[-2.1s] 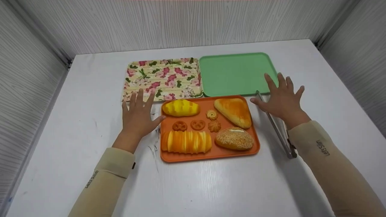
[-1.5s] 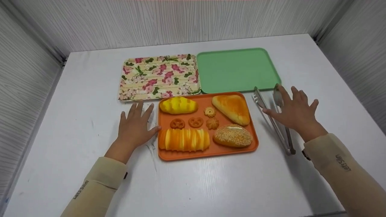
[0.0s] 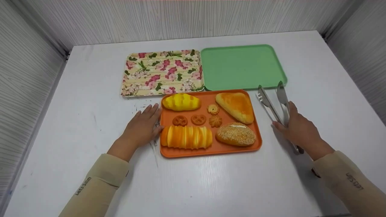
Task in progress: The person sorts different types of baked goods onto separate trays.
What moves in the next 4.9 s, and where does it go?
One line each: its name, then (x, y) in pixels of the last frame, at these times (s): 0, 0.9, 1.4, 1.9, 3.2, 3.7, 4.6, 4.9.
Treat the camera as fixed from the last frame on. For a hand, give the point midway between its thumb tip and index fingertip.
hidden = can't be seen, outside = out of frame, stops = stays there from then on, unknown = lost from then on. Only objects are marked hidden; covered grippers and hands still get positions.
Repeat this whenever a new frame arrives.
metal serving tongs: (282, 117) (284, 107) (279, 109) (274, 113) (267, 116) (269, 116) (282, 73) (284, 65)
triangular golden bread: (237, 106) (237, 106) (237, 106) (237, 106) (236, 107) (235, 106) (249, 63) (254, 55)
right hand: (279, 109) (283, 102) (275, 104) (270, 110) (261, 114) (263, 114) (277, 73) (278, 65)

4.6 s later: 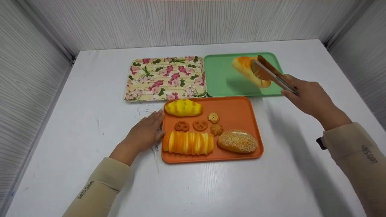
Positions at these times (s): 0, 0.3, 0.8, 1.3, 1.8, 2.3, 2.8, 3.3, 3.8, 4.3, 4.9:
metal serving tongs: (283, 81) (286, 74) (286, 72) (285, 73) (285, 73) (285, 74) (288, 70) (291, 79) (281, 100) (278, 123) (277, 137)
triangular golden bread: (252, 71) (256, 63) (261, 62) (263, 63) (265, 64) stops
right hand: (279, 81) (280, 73) (280, 69) (280, 69) (280, 69) (282, 69) (285, 65) (286, 75) (277, 99) (272, 123) (272, 136)

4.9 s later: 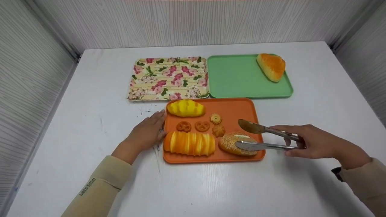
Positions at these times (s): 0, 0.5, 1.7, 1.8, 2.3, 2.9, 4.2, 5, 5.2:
metal serving tongs: (279, 140) (277, 144) (281, 91) (281, 88) (276, 76) (271, 73) (271, 71) (256, 85) (248, 95)
oval sesame bun: (239, 144) (239, 145) (251, 82) (252, 79) (254, 66) (252, 63) (251, 66) stops
right hand: (274, 138) (272, 143) (277, 91) (276, 87) (273, 73) (266, 69) (267, 66) (251, 81) (245, 93)

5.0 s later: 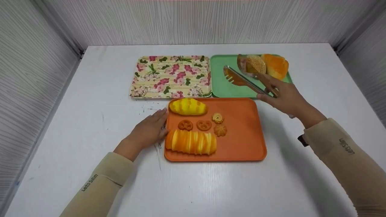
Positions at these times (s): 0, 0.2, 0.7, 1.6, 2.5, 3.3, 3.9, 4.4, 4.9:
metal serving tongs: (259, 85) (251, 95) (240, 123) (236, 140) (238, 135) (261, 108) (283, 91) (287, 90) (287, 89)
long ridged orange loaf: (191, 142) (191, 142) (191, 142) (191, 142) (193, 136) (218, 101) (247, 83) (253, 84) (253, 84)
right hand: (255, 82) (247, 93) (233, 122) (226, 139) (233, 134) (255, 107) (277, 90) (282, 89) (282, 89)

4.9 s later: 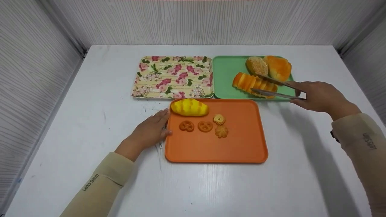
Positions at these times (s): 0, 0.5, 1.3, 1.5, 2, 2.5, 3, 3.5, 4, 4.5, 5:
metal serving tongs: (289, 92) (290, 91) (287, 89) (276, 91) (251, 102) (236, 106) (229, 106) (224, 108) (227, 105) (231, 83) (237, 77)
yellow striped bread roll: (190, 108) (190, 108) (190, 108) (190, 108) (190, 108) (190, 108) (190, 108) (189, 107) (190, 102) (203, 70) (217, 63)
right hand: (284, 91) (285, 90) (280, 86) (269, 90) (244, 100) (229, 104) (221, 104) (216, 106) (218, 103) (228, 82) (234, 76)

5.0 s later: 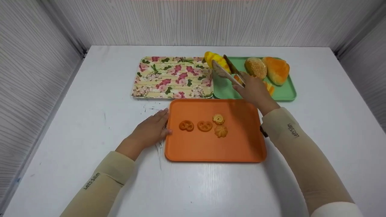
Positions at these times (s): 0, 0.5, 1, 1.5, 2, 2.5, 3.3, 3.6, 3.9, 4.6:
metal serving tongs: (236, 78) (234, 80) (232, 82) (230, 82) (234, 76) (239, 70) (230, 101) (224, 113) (219, 121) (215, 124)
yellow striped bread roll: (217, 63) (223, 66) (222, 70) stops
right hand: (234, 76) (233, 76) (230, 81) (228, 83) (230, 71) (237, 66) (222, 98) (216, 110) (212, 118) (208, 123)

